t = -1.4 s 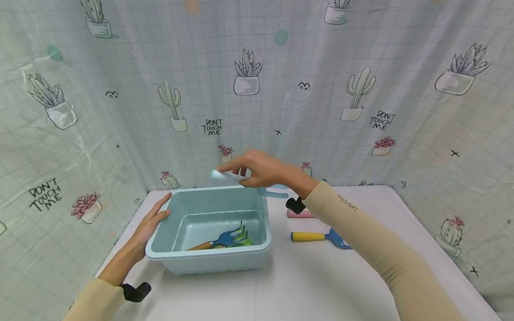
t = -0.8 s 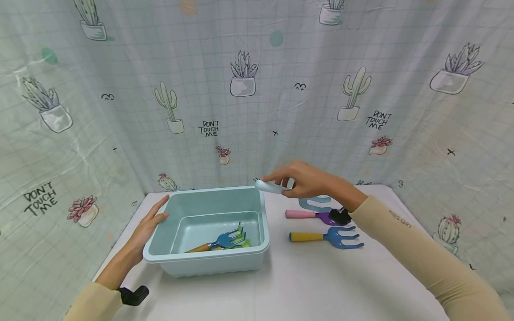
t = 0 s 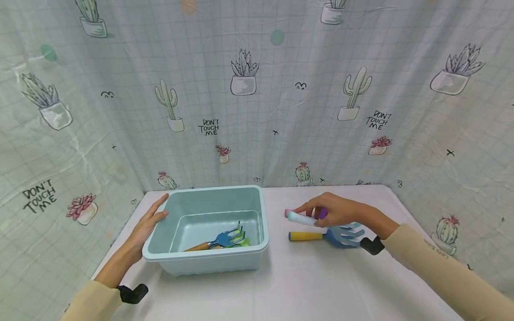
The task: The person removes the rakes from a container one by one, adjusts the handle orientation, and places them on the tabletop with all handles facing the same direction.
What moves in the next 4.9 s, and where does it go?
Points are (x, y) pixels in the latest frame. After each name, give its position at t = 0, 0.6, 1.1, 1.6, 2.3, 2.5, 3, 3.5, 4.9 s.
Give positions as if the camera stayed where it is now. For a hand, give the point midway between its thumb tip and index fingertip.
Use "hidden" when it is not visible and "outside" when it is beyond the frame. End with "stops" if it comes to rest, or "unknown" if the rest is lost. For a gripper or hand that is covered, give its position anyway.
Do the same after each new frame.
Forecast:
light blue plastic rake: (325, 226) (334, 263) (335, 271) stops
right hand: (303, 221) (310, 259) (308, 270) (310, 270) (301, 240) (286, 221) (243, 200) (211, 212) (212, 238)

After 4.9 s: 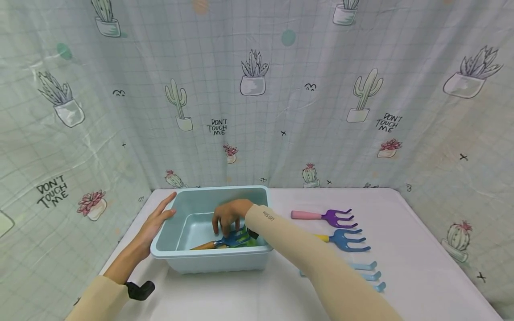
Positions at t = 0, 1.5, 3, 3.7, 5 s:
blue rake with wooden handle: (221, 243) (226, 232) (228, 213) (241, 197) (324, 194)
right hand: (218, 237) (224, 237) (217, 216) (227, 199) (308, 194)

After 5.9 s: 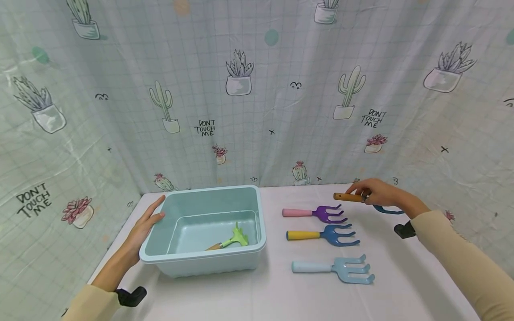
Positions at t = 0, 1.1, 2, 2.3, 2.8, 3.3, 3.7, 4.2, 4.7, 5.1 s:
blue rake with wooden handle: (369, 201) (382, 220) (379, 218) stops
right hand: (354, 200) (370, 218) (368, 218) (363, 214) (353, 205) (334, 192) (312, 184) (259, 184) (223, 206) (214, 219)

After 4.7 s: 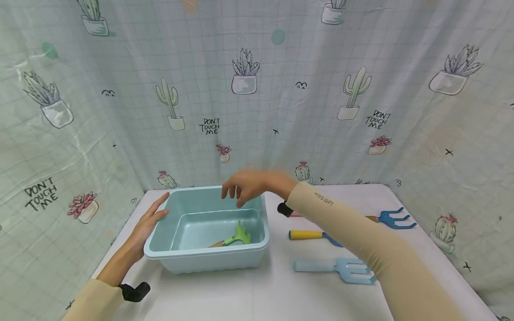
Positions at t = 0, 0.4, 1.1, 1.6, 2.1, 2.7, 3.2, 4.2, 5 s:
green rake with wooden handle: (226, 243) (226, 243) (226, 243) (226, 243) (227, 244) (232, 239) (232, 237) (225, 212) (243, 187)
right hand: (227, 204) (218, 217) (223, 229) (233, 231) (234, 231) (241, 231) (240, 231) (229, 217) (250, 190)

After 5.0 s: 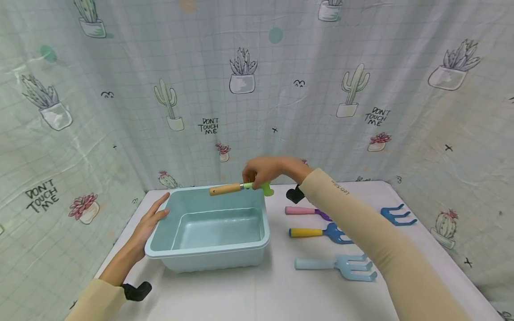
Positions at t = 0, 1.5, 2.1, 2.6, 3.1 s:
green rake with wooden handle: (243, 186) (339, 195) (380, 214) (394, 226) (398, 239)
right hand: (249, 189) (338, 201) (379, 218) (397, 230) (399, 242)

